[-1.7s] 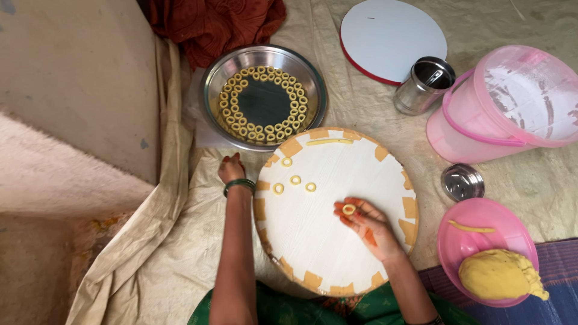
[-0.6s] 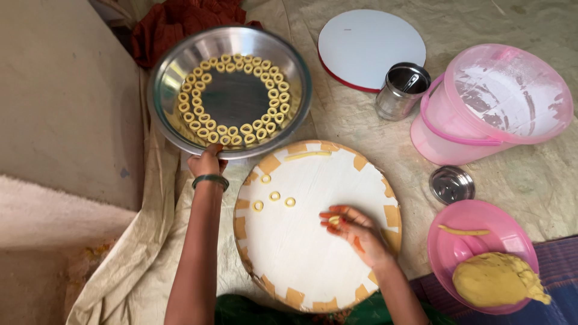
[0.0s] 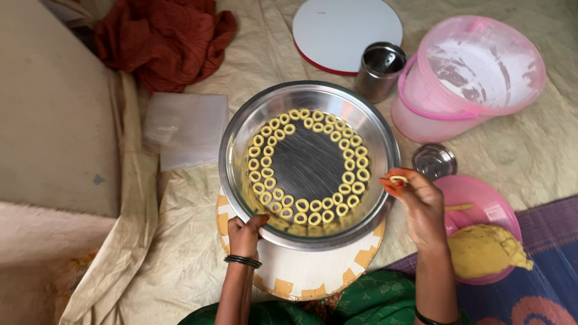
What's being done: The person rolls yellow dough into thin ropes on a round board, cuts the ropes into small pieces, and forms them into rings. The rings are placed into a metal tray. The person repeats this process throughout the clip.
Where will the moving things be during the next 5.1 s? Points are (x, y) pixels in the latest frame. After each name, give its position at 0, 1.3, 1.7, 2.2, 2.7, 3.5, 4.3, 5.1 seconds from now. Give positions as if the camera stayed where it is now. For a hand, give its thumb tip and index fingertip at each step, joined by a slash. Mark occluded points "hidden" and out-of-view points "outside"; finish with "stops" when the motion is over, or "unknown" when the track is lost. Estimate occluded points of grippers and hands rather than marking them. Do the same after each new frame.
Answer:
round steel tray: (309, 164) (343, 187) (343, 188) (341, 188) (332, 171) (324, 162) (236, 124) (253, 123)
yellow dough ring: (398, 180) (340, 160) (341, 150) (331, 144) (324, 130) (314, 122) (225, 91) (230, 93)
left hand: (265, 217)/(266, 222) (287, 220)/(278, 227) (286, 220)/(286, 223) (285, 219)/(281, 228) (275, 215)/(277, 220) (270, 214)/(270, 219) (234, 196)/(237, 198) (244, 195)/(247, 197)
right hand: (397, 184)/(392, 172) (352, 190)/(341, 169) (355, 179)/(343, 158) (355, 173)/(347, 156) (337, 146)/(326, 127) (318, 132)/(309, 118) (316, 209)/(314, 198) (338, 165)/(339, 156)

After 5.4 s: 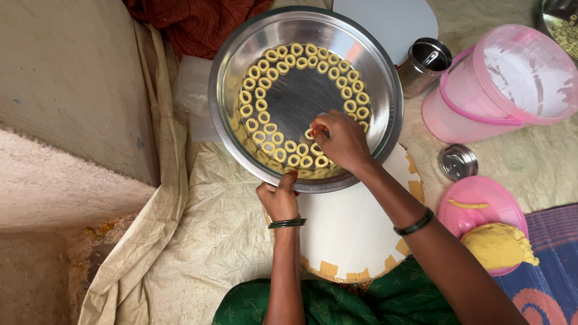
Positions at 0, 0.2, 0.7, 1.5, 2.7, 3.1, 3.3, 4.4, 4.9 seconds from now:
round steel tray: (305, 99) (307, 98) (294, 97) (284, 96) (295, 100) (286, 98) (289, 95) (290, 98) (354, 106)
yellow dough ring: (302, 62) (304, 61) (289, 60) (288, 56) (292, 63) (282, 61) (283, 56) (284, 60) (340, 66)
yellow dough ring: (311, 134) (304, 136) (294, 135) (287, 134) (294, 138) (287, 136) (289, 135) (289, 137) (338, 141)
yellow dough ring: hidden hidden hidden hidden (308, 137) (301, 135) (303, 133) (303, 135) (351, 143)
yellow dough ring: hidden hidden hidden hidden hidden hidden hidden (314, 130) (363, 141)
left hand: (292, 172)/(296, 176) (293, 173)/(295, 175) (287, 170)/(290, 173) (283, 171)/(286, 172) (286, 173)/(289, 174) (280, 174)/(282, 171) (282, 173)/(284, 171) (281, 175)/(285, 176) (325, 176)/(331, 179)
right hand: (315, 134)/(315, 130) (311, 134)/(306, 128) (370, 158)/(381, 150) (331, 185)/(331, 176) (365, 145)/(369, 134) (307, 190)/(305, 178) (295, 190)/(289, 184) (322, 128)/(316, 117) (412, 188)/(421, 182)

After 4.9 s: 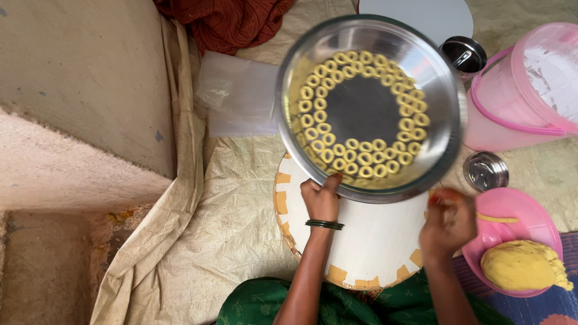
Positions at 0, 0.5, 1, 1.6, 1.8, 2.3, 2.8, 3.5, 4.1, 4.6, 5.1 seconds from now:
round steel tray: (370, 108) (296, 84) (283, 84) (307, 93) (305, 94) (308, 94) (311, 102) (284, 76) (275, 82) (274, 96) (274, 96)
yellow dough ring: (358, 67) (288, 39) (277, 44) (298, 56) (296, 56) (299, 58) (296, 70) (263, 54) (259, 59) hidden hidden
yellow dough ring: (352, 144) (297, 123) (287, 121) (305, 132) (303, 132) (305, 133) (308, 135) (288, 106) (278, 109) (280, 126) (280, 126)
yellow dough ring: (366, 146) (311, 120) (300, 118) (319, 131) (318, 130) (319, 132) (321, 134) (301, 103) (290, 108) (291, 125) (291, 125)
yellow dough ring: (379, 144) (325, 113) (312, 109) (331, 126) (330, 125) (332, 127) (333, 128) (311, 98) (298, 103) (299, 120) (299, 120)
yellow dough ring: hidden hidden hidden (342, 115) (337, 114) (337, 118) (340, 118) (316, 89) (303, 97) (304, 112) (304, 112)
left hand: (337, 179)/(343, 183) (288, 166)/(290, 169) (278, 165)/(280, 168) (290, 171)/(294, 175) (290, 171)/(293, 174) (292, 172)/(296, 174) (287, 170)/(288, 171) (247, 130)/(246, 128) (248, 135)/(249, 139) (236, 249)/(231, 225) (242, 281)/(238, 258)
right hand: (429, 197)/(438, 191) (343, 185)/(341, 177) (326, 166)/(326, 152) (346, 117)/(343, 106) (341, 115)/(336, 104) (347, 116)/(333, 103) (405, 195)/(415, 182) (387, 197)/(400, 178) (384, 194)/(393, 175) (363, 203)/(366, 181) (359, 201)/(361, 179)

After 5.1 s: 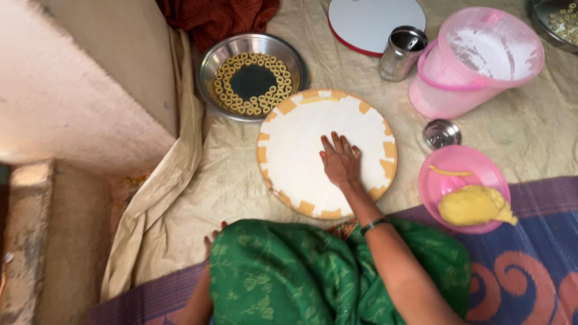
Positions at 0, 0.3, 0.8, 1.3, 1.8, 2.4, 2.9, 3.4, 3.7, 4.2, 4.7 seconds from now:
left hand: (235, 239)/(231, 219) (238, 231)/(233, 212) (242, 235)/(236, 219) (243, 290)/(228, 242) (232, 239)/(225, 227) (273, 152)/(265, 141) (325, 174)/(309, 160) (324, 160)/(309, 137) (323, 154)/(309, 131) (318, 148)/(305, 126) (319, 144)/(301, 122)
right hand: (323, 153)/(324, 136) (320, 172)/(321, 153) (319, 178)/(319, 172) (294, 156)/(306, 154) (353, 147)/(366, 143) (362, 168)/(357, 160) (359, 166)/(353, 159) (360, 159)/(354, 153) (360, 160)/(355, 154) (350, 135)/(346, 128) (333, 115)/(333, 108)

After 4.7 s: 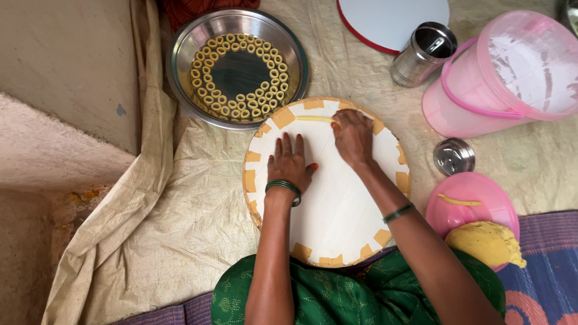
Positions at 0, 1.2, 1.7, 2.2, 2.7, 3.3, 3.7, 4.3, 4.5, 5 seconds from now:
yellow dough rope: (320, 118) (348, 171) (347, 155) (344, 178) (344, 147) (345, 187) (342, 140) (342, 180) (340, 170) (347, 158)
left hand: (314, 165)/(295, 133) (290, 168)/(289, 135) (288, 169)/(291, 135) (288, 169)/(287, 134) (287, 170)/(288, 134) (287, 170)/(286, 131) (287, 168)/(288, 131) (293, 168)/(289, 130) stops
right hand: (334, 125)/(336, 115) (316, 169)/(323, 144) (313, 137)/(324, 114) (306, 192)/(315, 163) (312, 122)/(321, 101) (304, 212)/(311, 182) (306, 121)/(314, 97) (328, 193)/(337, 165) (334, 169)/(345, 145) (334, 146)/(343, 121)

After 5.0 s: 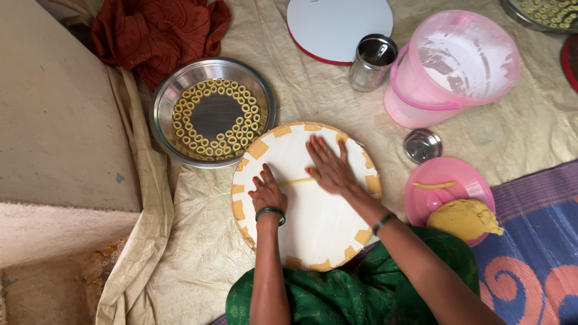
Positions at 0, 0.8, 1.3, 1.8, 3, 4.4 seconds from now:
yellow dough rope: (309, 180) (316, 193) (316, 169) (321, 195) (317, 170) (318, 174)
left hand: (274, 193)/(262, 163) (276, 198)/(265, 177) (279, 187)/(262, 171) (276, 179)/(258, 169) (267, 176)/(257, 169) (260, 173)/(253, 168)
right hand: (304, 165)/(307, 140) (316, 196)/(324, 172) (305, 150)/(310, 127) (316, 203)/(325, 176) (291, 161)/(296, 137) (276, 172)/(284, 146)

